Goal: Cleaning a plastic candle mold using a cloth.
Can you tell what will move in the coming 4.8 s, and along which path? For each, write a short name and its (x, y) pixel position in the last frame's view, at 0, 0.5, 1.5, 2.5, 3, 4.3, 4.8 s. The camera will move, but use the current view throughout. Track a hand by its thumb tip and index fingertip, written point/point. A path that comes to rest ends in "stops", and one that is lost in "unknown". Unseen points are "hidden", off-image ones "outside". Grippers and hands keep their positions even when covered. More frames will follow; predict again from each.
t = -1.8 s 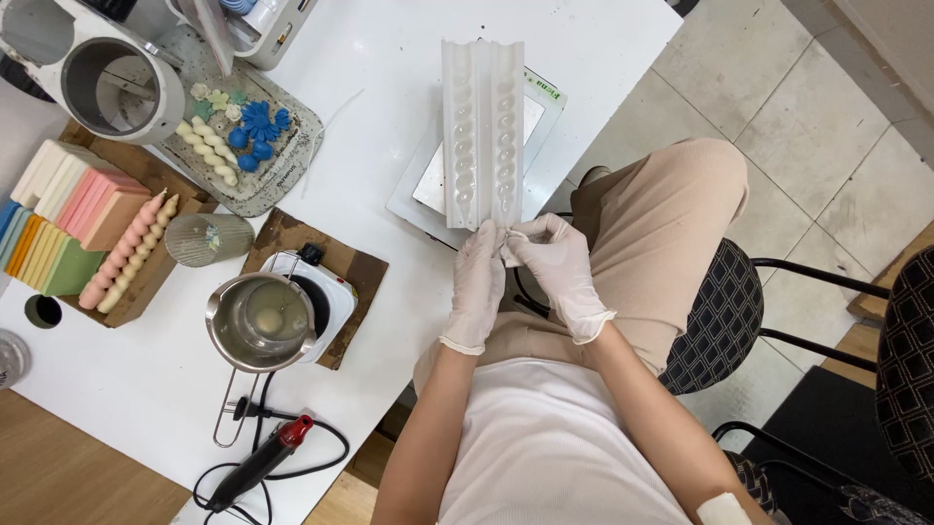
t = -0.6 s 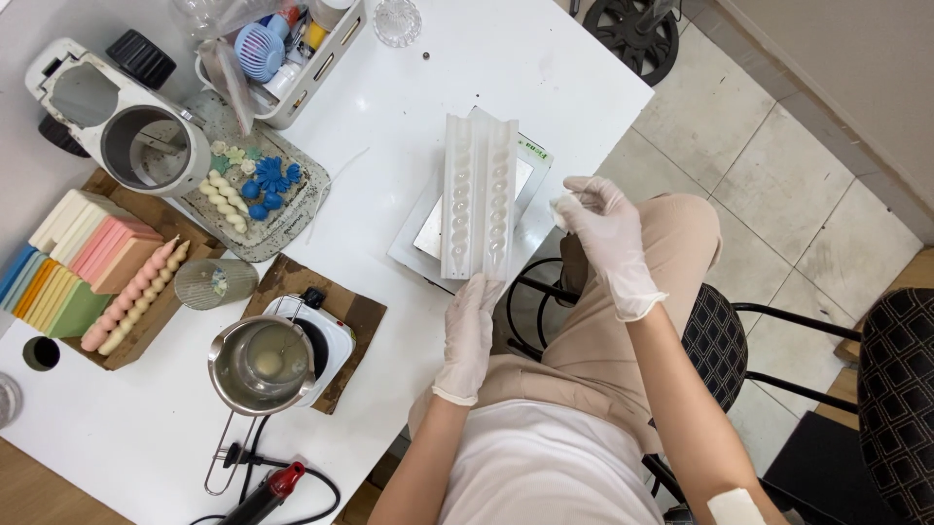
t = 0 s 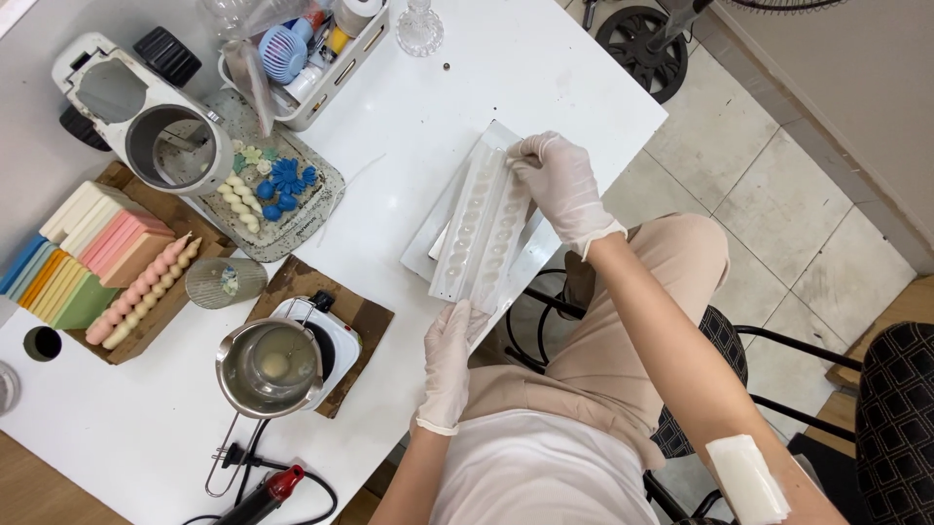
translucent plastic candle mold: (483, 229) (487, 231) (528, 325) (526, 260) (505, 259) (507, 257) (496, 267)
small white cloth: (515, 165) (542, 139) hidden (533, 141) (541, 139) (536, 157) (470, 235)
left hand: (464, 306)/(474, 307) (460, 305)/(470, 299) outside/(565, 471) (510, 298)/(411, 320) (491, 283)/(399, 279) (497, 283)/(403, 267) (494, 281)/(399, 260)
right hand: (515, 164)/(513, 152) (539, 130)/(532, 120) (566, 140)/(556, 125) (535, 152)/(523, 149) (542, 153)/(526, 138) (539, 169)/(527, 162) (469, 246)/(473, 239)

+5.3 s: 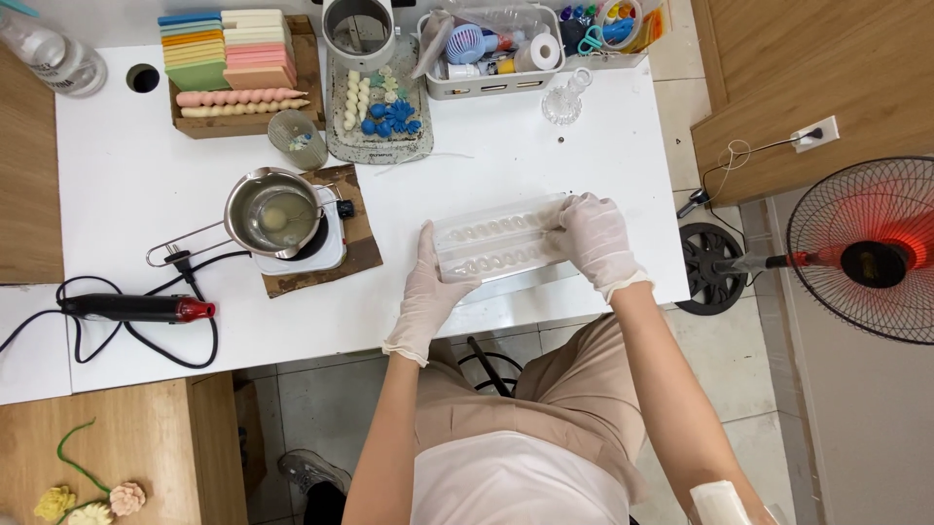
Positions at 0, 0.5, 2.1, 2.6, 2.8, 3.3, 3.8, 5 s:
translucent plastic candle mold: (504, 242) (497, 243) (508, 267) stops
small white cloth: (553, 229) (493, 239) hidden hidden hidden (618, 178) (689, 198) (716, 242)
right hand: (551, 240)/(556, 231) (493, 255)/(486, 241) unknown

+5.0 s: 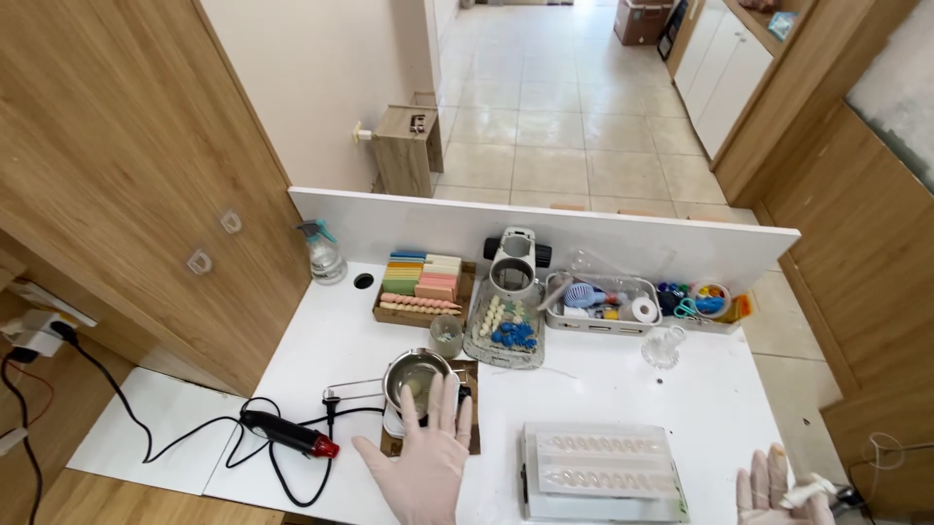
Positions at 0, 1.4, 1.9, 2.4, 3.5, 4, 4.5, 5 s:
translucent plastic candle mold: (606, 464) (606, 464) (597, 436) stops
small white cloth: (807, 491) (730, 503) (694, 508) (667, 459) (633, 432) (637, 436) (604, 459) (605, 462)
left hand: (342, 436)/(400, 377) (490, 448)/(497, 446) (530, 439)/(532, 437) (541, 468)/(540, 472) (550, 487)/(550, 493) (548, 486)/(550, 491) (552, 479)/(555, 462) (554, 482)/(557, 459)
right hand: (807, 477)/(802, 478) (740, 495)/(732, 486) (702, 504)/(694, 496) (676, 451)/(668, 446) (631, 427)/(636, 425) (625, 435)/(634, 438) (600, 451)/(610, 453) (590, 457)/(604, 460)

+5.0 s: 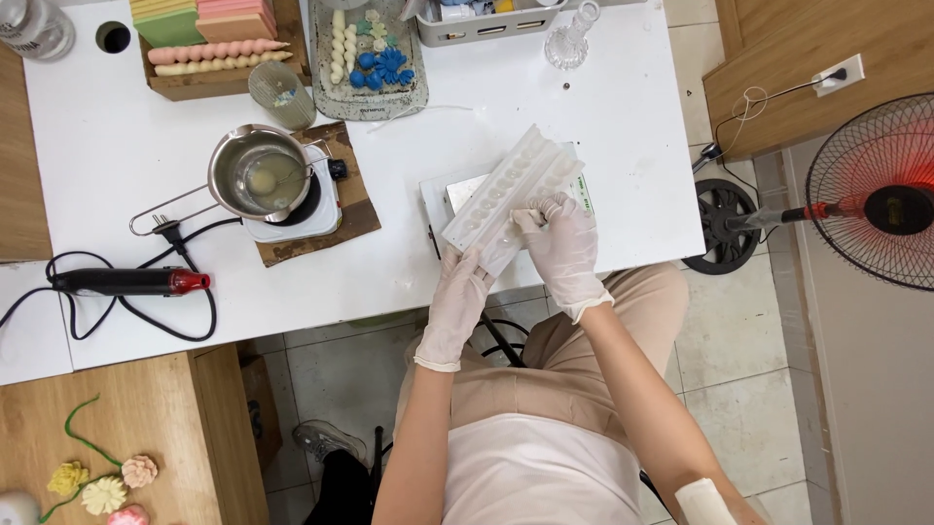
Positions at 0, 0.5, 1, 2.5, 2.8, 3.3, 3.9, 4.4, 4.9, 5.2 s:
translucent plastic candle mold: (511, 201) (514, 191) (514, 188) (524, 182) stops
small white cloth: (525, 219) (499, 255) (508, 244) (512, 251) (514, 251) (505, 267) (541, 264) (541, 248) (566, 258) (540, 260)
left hand: (472, 251)/(472, 226) (473, 243)/(474, 224) (471, 242)/(474, 220) (475, 245)/(484, 240) (473, 245)/(484, 240) (468, 244)/(490, 233) (487, 253)/(496, 252) (473, 251)/(489, 252) (463, 262)/(485, 264) (479, 256)/(489, 258)
right hand: (509, 218)/(524, 216) (492, 249)/(504, 238) (491, 245)/(501, 238) (504, 261)/(508, 249) (507, 263)/(510, 251) (503, 273)/(504, 263) (540, 264)/(542, 262) (546, 247)/(541, 232) (566, 265)/(564, 243) (538, 264)/(536, 250)

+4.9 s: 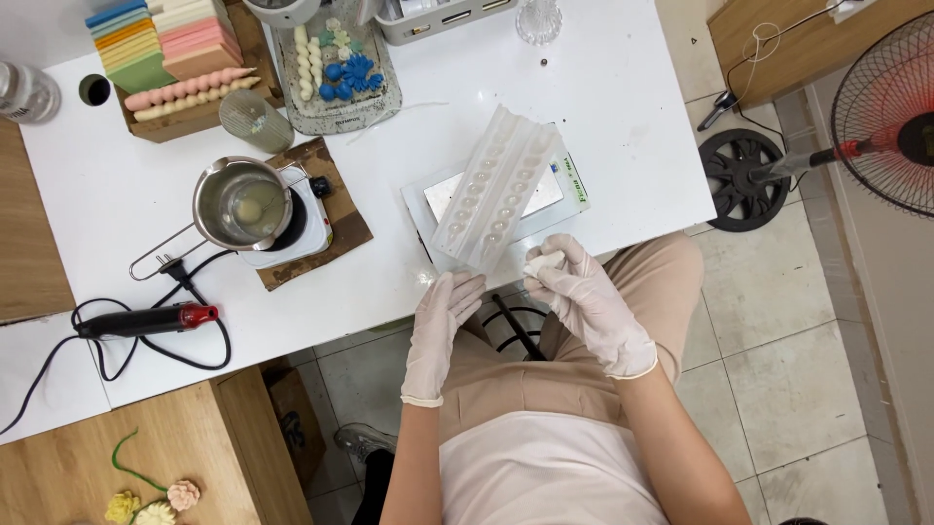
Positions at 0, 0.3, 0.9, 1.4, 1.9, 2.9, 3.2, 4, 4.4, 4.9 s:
small white cloth: (543, 264) (520, 265) (483, 267) (491, 251) (475, 261) (499, 273) (478, 287) (558, 185) (577, 207) (572, 220)
left hand: (445, 274)/(470, 272) (460, 266)/(473, 265) (467, 273)/(475, 265) (465, 273)/(476, 268) (450, 272)/(472, 264) (448, 269)/(476, 261) (450, 265)/(476, 264) (446, 266)/(459, 258) (405, 270)/(408, 261) (565, 359)/(469, 300)
right hand: (543, 271)/(540, 248) (518, 270)/(515, 256) (485, 266)/(479, 255) (486, 256)/(482, 246) (477, 273)/(469, 267) (485, 278)/(487, 270) (486, 296)/(480, 288) (561, 186)/(563, 176) (573, 205)/(578, 194) (565, 222)/(570, 209)

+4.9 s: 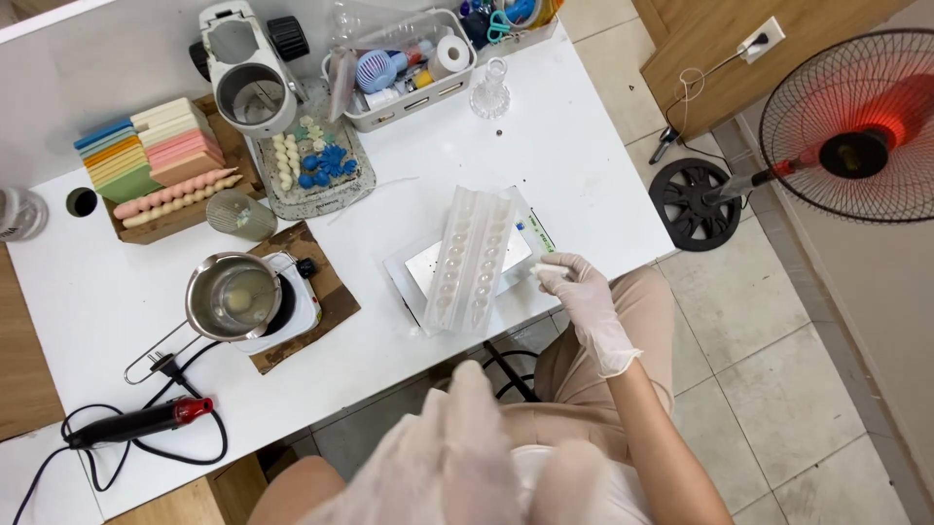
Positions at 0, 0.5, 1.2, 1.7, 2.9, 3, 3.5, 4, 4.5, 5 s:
translucent plastic candle mold: (470, 260) (470, 260) (463, 277) (457, 273) (416, 304) stops
small white cloth: (549, 271) (536, 236) (471, 198) (469, 176) (469, 197) (452, 225) (434, 294) (441, 302) (456, 304) (446, 304)
left hand: (538, 420)/(448, 374) (392, 347)/(381, 312) (468, 338)/(414, 296) (468, 330)/(428, 301) (415, 325)/(371, 305) (427, 315)/(390, 284) (433, 304)/(428, 277) (419, 306)/(419, 292) (435, 318)/(435, 296) (406, 293)/(416, 281)
right hand: (543, 274)/(545, 261) (526, 242)/(529, 229) (473, 201)/(464, 195) (465, 185)/(461, 177) (468, 217)/(466, 190) (457, 249)/(452, 214) (455, 306)/(447, 277) (461, 305)/(451, 276) (480, 307)/(475, 287) (488, 332)/(478, 321)

